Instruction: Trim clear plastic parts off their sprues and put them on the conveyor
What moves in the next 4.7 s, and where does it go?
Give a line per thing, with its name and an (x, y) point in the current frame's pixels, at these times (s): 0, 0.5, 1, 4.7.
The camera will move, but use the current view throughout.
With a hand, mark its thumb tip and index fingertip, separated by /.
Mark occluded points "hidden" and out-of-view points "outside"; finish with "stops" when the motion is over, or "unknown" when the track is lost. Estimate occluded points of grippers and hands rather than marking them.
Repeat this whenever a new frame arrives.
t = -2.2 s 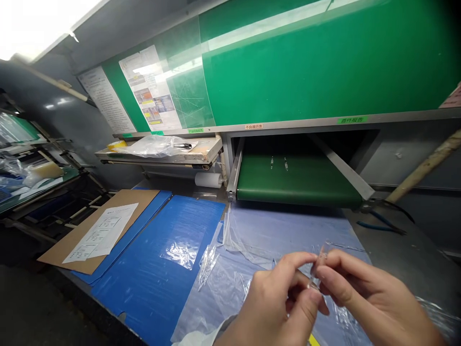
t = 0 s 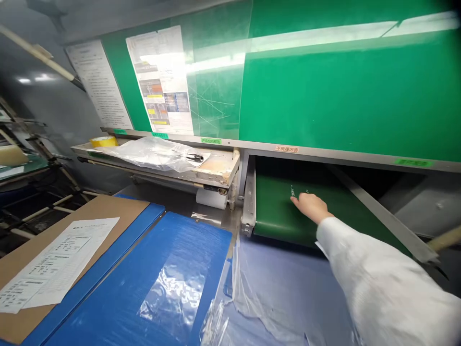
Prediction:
yellow utility knife: hidden hidden outside (371, 317)
clear plastic part: (292, 192) (288, 269) hidden (213, 340)
right hand: (291, 203)/(294, 199) (284, 291)/(288, 295) outside (347, 285)/(359, 297)

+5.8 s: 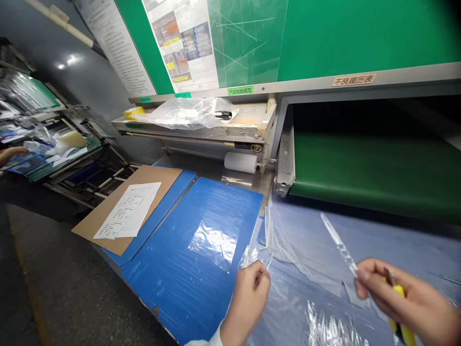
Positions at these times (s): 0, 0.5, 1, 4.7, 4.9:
yellow utility knife: (400, 306) outside outside outside outside
left hand: (265, 273)/(266, 286) (276, 284)/(281, 286) (305, 334)/(299, 343) outside outside

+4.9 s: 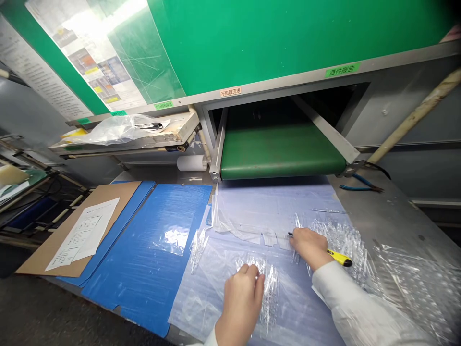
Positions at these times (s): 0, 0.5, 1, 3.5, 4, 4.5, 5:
yellow utility knife: (337, 258) (321, 242) (307, 229) hidden hidden hidden (309, 301)
bunch of clear plastic parts: hidden (271, 241) (288, 244) (277, 300) (280, 304) (272, 309) (254, 294)
left hand: (257, 274)/(261, 285) (292, 259)/(286, 254) (301, 254)/(288, 232) (312, 305)/(305, 312) (306, 304)/(296, 322) (302, 317)/(296, 327) (257, 262)/(260, 263)

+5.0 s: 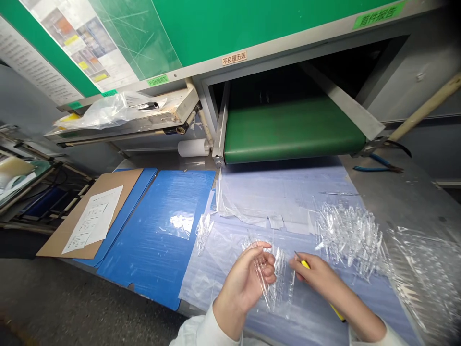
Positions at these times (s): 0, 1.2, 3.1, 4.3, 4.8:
yellow utility knife: (317, 283) (319, 310) (383, 279) (303, 303) (309, 304)
bunch of clear plastic parts: (262, 277) (263, 258) (274, 286) (267, 271) (266, 274)
left hand: (266, 246)/(267, 247) (287, 251)/(285, 256) (299, 296)/(296, 306) (274, 245)/(276, 244) (278, 249)/(280, 245)
right hand: (283, 256)/(298, 273) (284, 292)/(286, 319) (338, 247)/(337, 250) (272, 285)/(278, 311) (273, 293)/(279, 316)

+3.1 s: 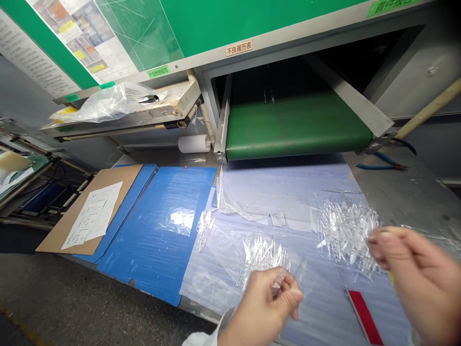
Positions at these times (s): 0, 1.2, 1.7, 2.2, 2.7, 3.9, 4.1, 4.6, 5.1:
yellow utility knife: (391, 277) (307, 300) (314, 301) (313, 302) (312, 304) (322, 278) (323, 279) (325, 280) hidden
bunch of clear plastic parts: (278, 283) (270, 268) (270, 271) (262, 255) (258, 252) (268, 260) (269, 261) (270, 263) (266, 273)
left hand: (303, 293)/(300, 303) (278, 242)/(279, 240) (282, 245)/(284, 242) (275, 241)/(271, 265) (285, 249)/(284, 248) (296, 264)/(295, 267) (296, 266)/(296, 270) (296, 266)/(294, 274) (291, 281)/(290, 289)
right hand: (344, 244)/(342, 247) (276, 281)/(281, 306) (278, 289)/(282, 312) unknown

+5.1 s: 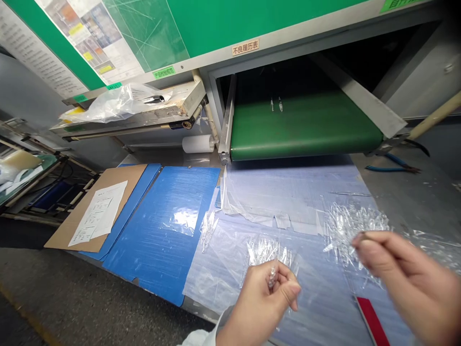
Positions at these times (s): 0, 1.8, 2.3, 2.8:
yellow utility knife: hidden (307, 314) (304, 316) (336, 304)
left hand: (298, 287)/(297, 296) (268, 238)/(280, 251) (271, 241)/(288, 256) (266, 258)/(277, 242)
right hand: (363, 250)/(356, 246) (278, 302)/(281, 326) (272, 307)/(282, 333) (299, 279)/(318, 315)

